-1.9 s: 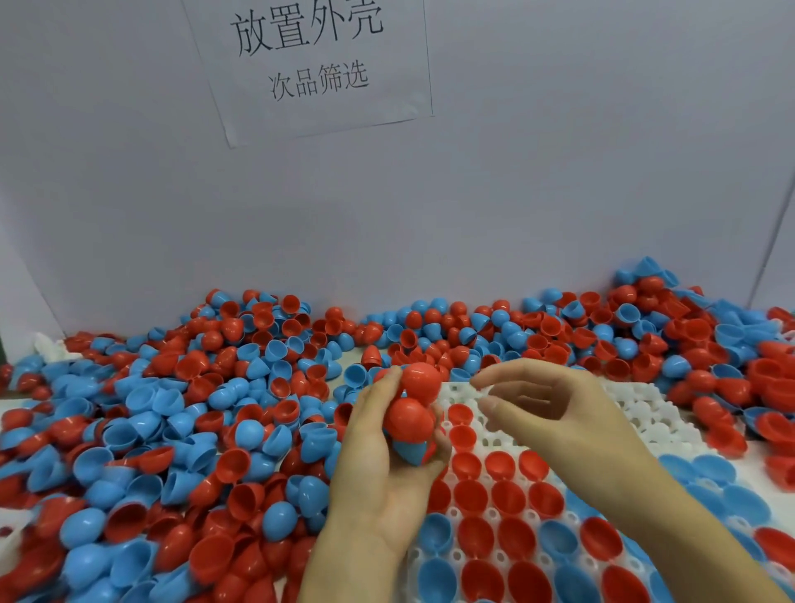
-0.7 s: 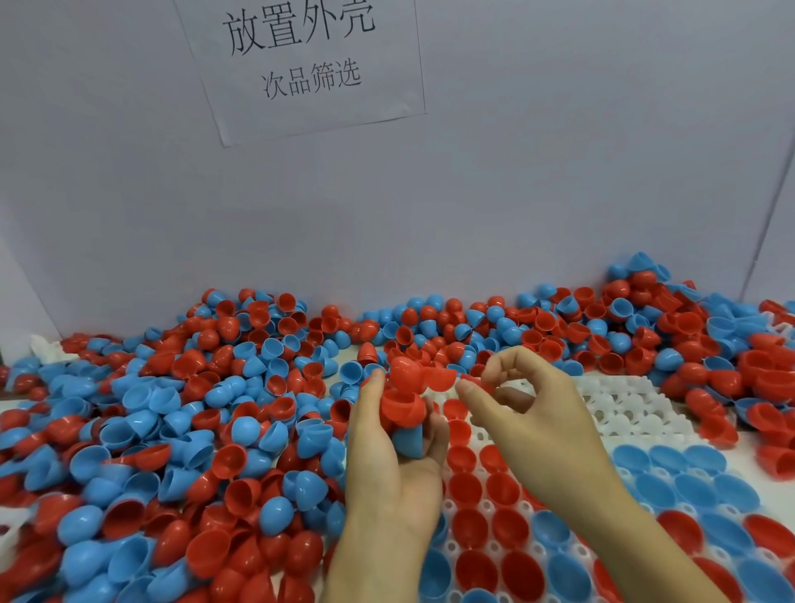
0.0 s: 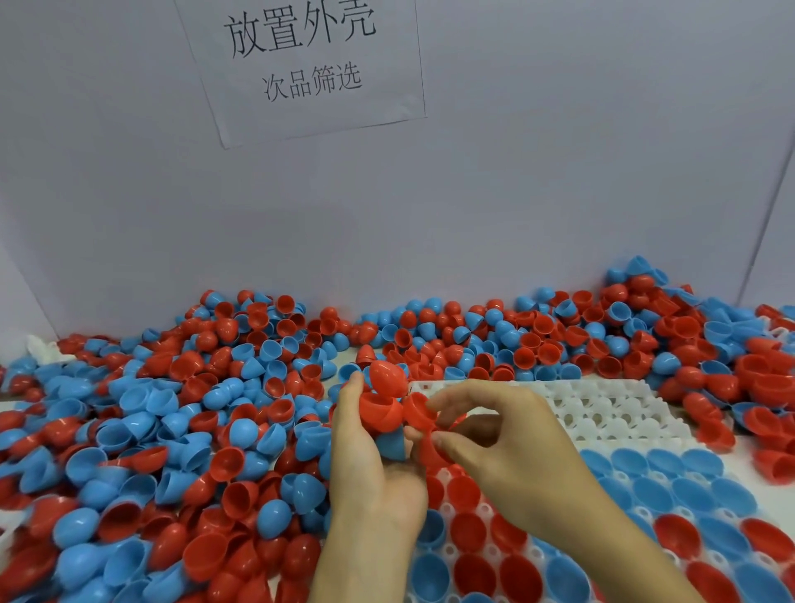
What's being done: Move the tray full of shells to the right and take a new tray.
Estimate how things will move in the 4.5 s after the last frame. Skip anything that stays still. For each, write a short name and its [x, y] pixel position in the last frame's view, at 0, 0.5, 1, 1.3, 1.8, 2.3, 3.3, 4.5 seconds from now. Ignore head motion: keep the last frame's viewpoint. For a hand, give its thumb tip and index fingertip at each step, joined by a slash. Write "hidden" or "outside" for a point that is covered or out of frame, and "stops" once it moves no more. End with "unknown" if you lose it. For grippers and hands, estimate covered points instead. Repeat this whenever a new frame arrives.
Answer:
handful of mostly red shells: [394, 406] [387, 404] [394, 401] [401, 398] [416, 396] [387, 399] [392, 401] [416, 396]
red plastic shell: [421, 416] [508, 383] [481, 423] stops
red plastic shell: hidden hidden hidden hidden [429, 400] [443, 393] [440, 447] [515, 428]
right hand: [427, 438]/[421, 417] [506, 375]/[498, 365] [488, 416]/[479, 406] [467, 381]/[454, 364] [433, 395]/[431, 398] [455, 400]/[454, 399] [437, 444]/[426, 433] [468, 376]/[457, 362]

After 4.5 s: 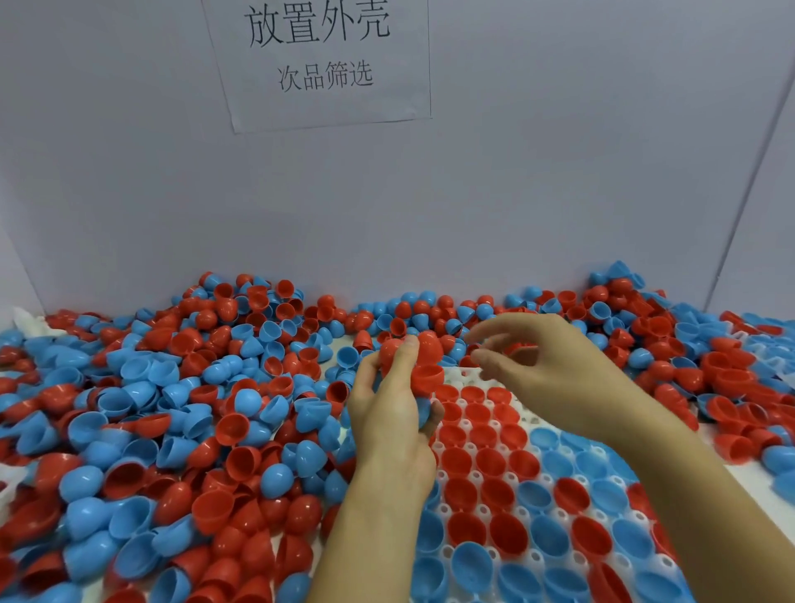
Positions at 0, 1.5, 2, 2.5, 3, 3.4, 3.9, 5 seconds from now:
handful of mostly red shells: [419, 368] [454, 392] [447, 387] [435, 380] [426, 401] [452, 420] [468, 421] [442, 386]
red plastic shell: hidden [480, 404] [531, 396] hidden hidden hidden hidden [530, 405]
red plastic shell: hidden hidden hidden [448, 379] [467, 384] [488, 368] [495, 368] [565, 369]
left hand: [418, 331]/[419, 336] [495, 370]/[485, 371] [465, 352]/[459, 350] [439, 336]/[446, 338] [412, 355]/[416, 343] [475, 347]/[485, 385] [492, 348]/[510, 379] [437, 346]/[452, 338]
right hand: [467, 351]/[457, 338] [485, 375]/[464, 364] [533, 394]/[520, 385] [457, 355]/[448, 345] [486, 374]/[469, 365] [508, 352]/[493, 341] [511, 342]/[496, 334] [573, 365]/[564, 373]

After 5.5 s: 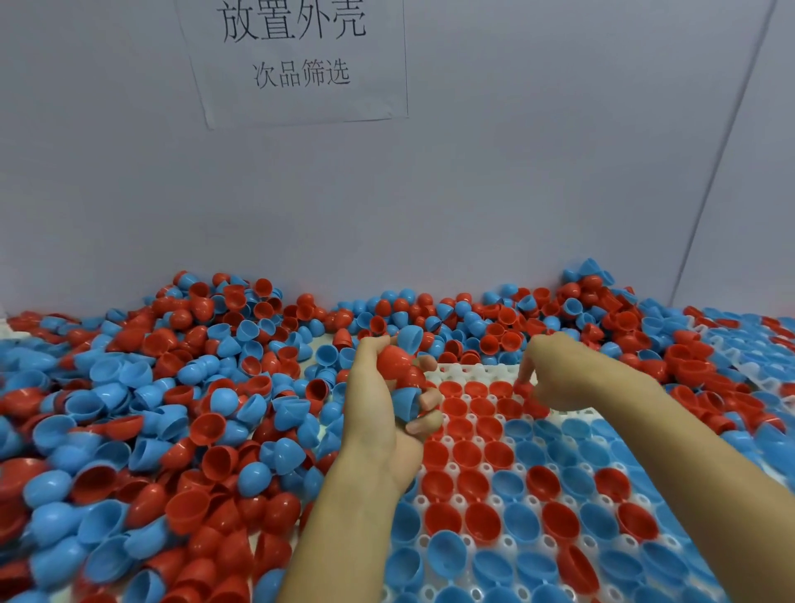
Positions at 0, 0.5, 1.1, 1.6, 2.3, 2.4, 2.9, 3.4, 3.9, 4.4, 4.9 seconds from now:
handful of mostly red shells: [402, 370] [401, 376] [399, 377] [400, 378] [428, 394] [435, 400] [449, 413] [446, 412] [404, 386] [404, 383] [429, 413]
blue plastic shell: [410, 339] [413, 345] [410, 347] [410, 347] [453, 351] [472, 347] [475, 359] [464, 362] [555, 390] [556, 399] hidden
left hand: [400, 333]/[433, 358] [399, 338]/[426, 350] [399, 338]/[432, 357] [401, 340]/[432, 354] [435, 348]/[467, 368] [443, 352]/[472, 370] [480, 348]/[495, 383] [468, 350]/[465, 374] [391, 330]/[445, 346] [392, 328]/[440, 345] [419, 333]/[434, 345]
right hand: [539, 384]/[528, 383] [532, 365]/[519, 361] [528, 379]/[497, 377] [533, 392]/[519, 390] [462, 346]/[444, 333] [491, 327]/[472, 315] [480, 334]/[474, 324] [467, 362]/[455, 356] [564, 397]/[547, 380] [565, 403]/[544, 390] [428, 373]/[421, 352]

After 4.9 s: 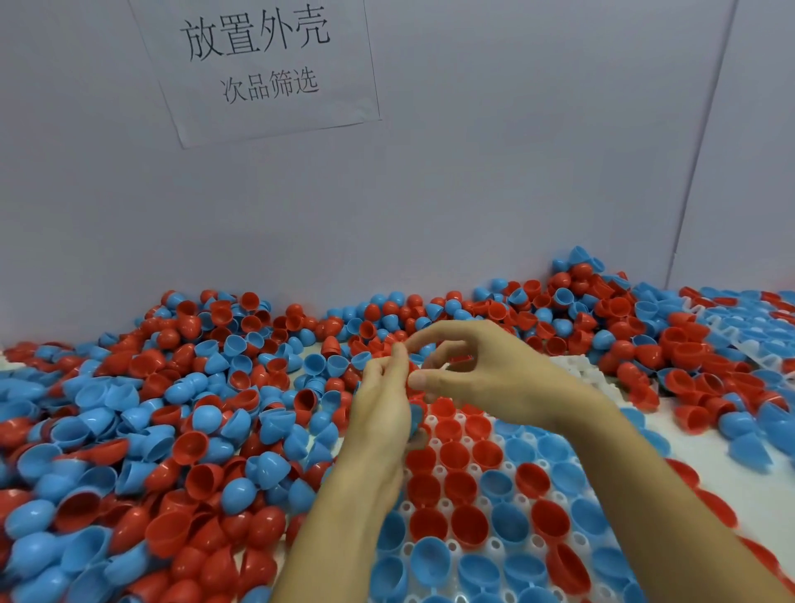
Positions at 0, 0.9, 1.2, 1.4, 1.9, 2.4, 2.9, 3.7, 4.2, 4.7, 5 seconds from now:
handful of mostly red shells: [414, 416] hidden hidden hidden [397, 408] hidden hidden hidden hidden hidden hidden
red plastic shell: hidden [442, 385] [530, 354] [570, 375] [571, 388] [576, 391] hidden hidden hidden hidden hidden
handful of red and blue shells: hidden hidden hidden hidden hidden hidden hidden hidden hidden [405, 318] [386, 298]
left hand: [397, 336]/[416, 347] [436, 358]/[442, 357] [403, 342]/[416, 360] [401, 347]/[415, 370] [395, 374]/[421, 367] [475, 457]/[466, 438] [291, 359]/[280, 345] [430, 323]/[377, 291] [423, 340]/[403, 300] [411, 332]/[401, 305] [388, 303]/[380, 301]
right hand: [403, 376]/[397, 355] [436, 388]/[420, 374] [524, 347]/[513, 337] [577, 374]/[560, 363] [586, 393]/[562, 380] [572, 369]/[558, 368] [538, 374]/[531, 370] [532, 358]/[525, 351] [525, 354]/[516, 346] stops

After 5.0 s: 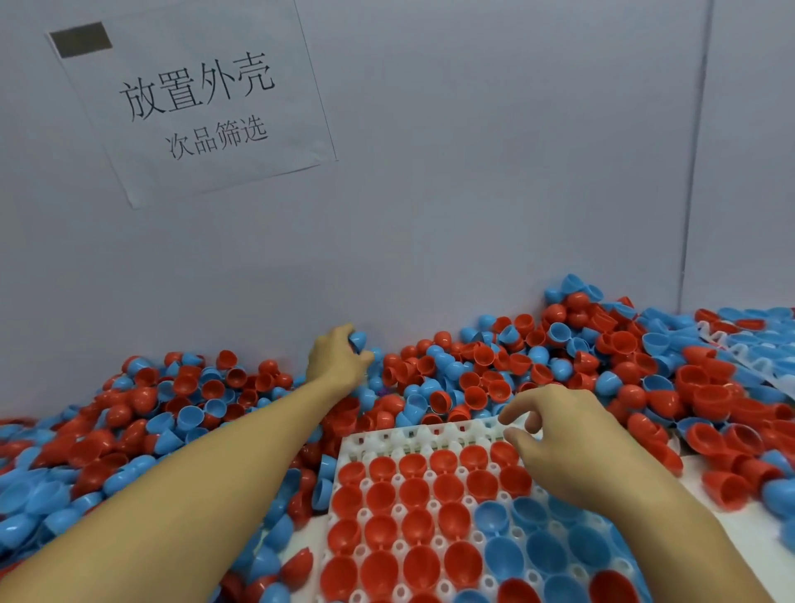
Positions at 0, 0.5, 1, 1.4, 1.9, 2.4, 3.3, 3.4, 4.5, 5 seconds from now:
handful of red and blue shells: [360, 348] [304, 326] [347, 345] [380, 360] [418, 376] [358, 340] [362, 357] [349, 346] [293, 417] [310, 482]
red plastic shell: hidden hidden hidden hidden hidden hidden hidden hidden [346, 407] [363, 455]
blue plastic shell: hidden hidden hidden hidden hidden hidden hidden hidden [303, 438] [328, 521]
left hand: [363, 353]/[354, 352] [316, 328]/[311, 331] [387, 361]/[374, 319] [455, 389]/[433, 344] [419, 385]/[412, 366] [359, 333]/[357, 328] [374, 373]/[362, 353] [360, 357]/[345, 344] [299, 363]/[300, 377] [305, 417]/[334, 416]
right hand: [503, 420]/[494, 408] [512, 417]/[501, 410] [505, 416]/[494, 410] [502, 418]/[493, 408] [499, 417]/[490, 407] [496, 415]/[485, 407] [491, 415]/[481, 407] [490, 415]/[482, 409] [402, 404]/[386, 407] [365, 442]/[336, 443]

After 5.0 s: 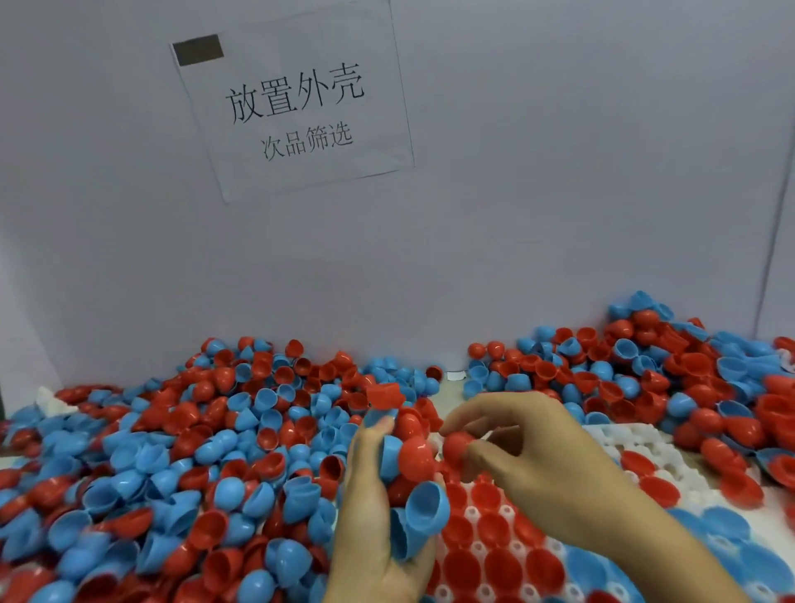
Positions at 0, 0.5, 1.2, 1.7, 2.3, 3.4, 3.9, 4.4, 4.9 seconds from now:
white tray of red and blue shells: [627, 591] [627, 591] [627, 591] [627, 591] [627, 591] [627, 591] [615, 578] outside outside
handful of red and blue shells: [407, 470] [399, 476] [401, 467] [439, 470] [391, 458] hidden [356, 456] [367, 455] [318, 445]
red plastic shell: [457, 450] [448, 438] [434, 436] [585, 394] [686, 474] hidden hidden hidden hidden
blue plastic shell: [425, 507] [417, 496] [418, 491] [461, 502] [411, 482] hidden [381, 479] [400, 482] [361, 483]
left hand: [406, 410]/[425, 411] [396, 423]/[397, 446] [396, 416]/[400, 420] [436, 416]/[434, 420] [382, 409]/[394, 402] unknown
right hand: [456, 439]/[435, 437] [458, 422]/[450, 423] [425, 440]/[425, 433] [591, 391]/[582, 376] [688, 466]/[669, 457] [406, 422]/[407, 411] [420, 433]/[427, 434] [424, 427]/[412, 432] [339, 481]/[369, 484]

